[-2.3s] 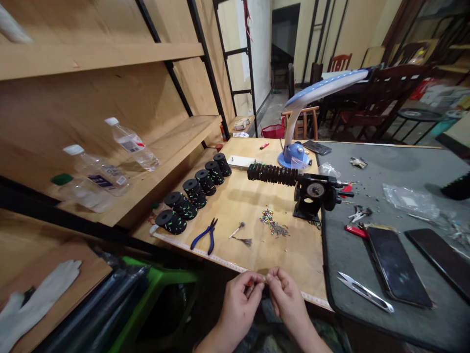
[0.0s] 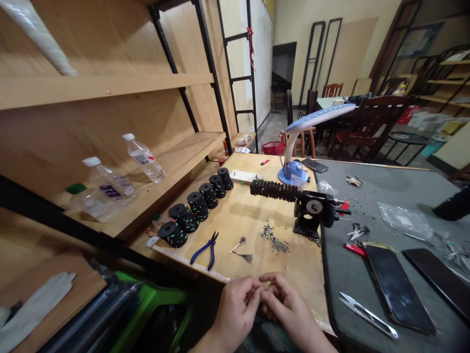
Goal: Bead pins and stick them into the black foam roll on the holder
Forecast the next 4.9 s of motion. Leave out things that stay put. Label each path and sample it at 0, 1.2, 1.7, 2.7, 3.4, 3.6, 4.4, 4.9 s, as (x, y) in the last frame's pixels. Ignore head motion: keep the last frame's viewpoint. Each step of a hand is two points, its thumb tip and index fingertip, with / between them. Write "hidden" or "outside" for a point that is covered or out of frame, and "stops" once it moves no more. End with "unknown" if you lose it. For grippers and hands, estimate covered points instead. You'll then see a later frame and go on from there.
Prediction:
pin bundle with white stem: (239, 244) (241, 237) (255, 299) (251, 307) (250, 305) (252, 307) stops
small brownish pin bundle: (264, 285) (223, 221) stops
left hand: (262, 289)/(264, 298) (238, 240)/(242, 243) (262, 297)/(259, 291) (263, 304)/(256, 311) (260, 307)/(256, 314) (259, 310)/(257, 317) (266, 313)/(261, 320) (265, 313)/(262, 320)
right hand: (261, 290)/(258, 283) (280, 283)/(280, 293) (273, 293)/(273, 304) (259, 312)/(267, 327) (259, 311)/(267, 326) (261, 307)/(266, 320) (271, 294)/(272, 309) (270, 296)/(272, 311)

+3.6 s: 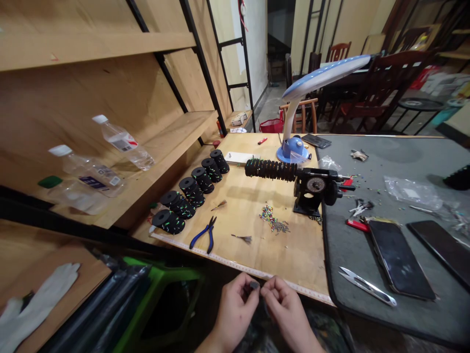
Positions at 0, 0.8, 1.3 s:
right hand: (261, 286)/(267, 297) (271, 275)/(273, 286) (270, 277)/(273, 288)

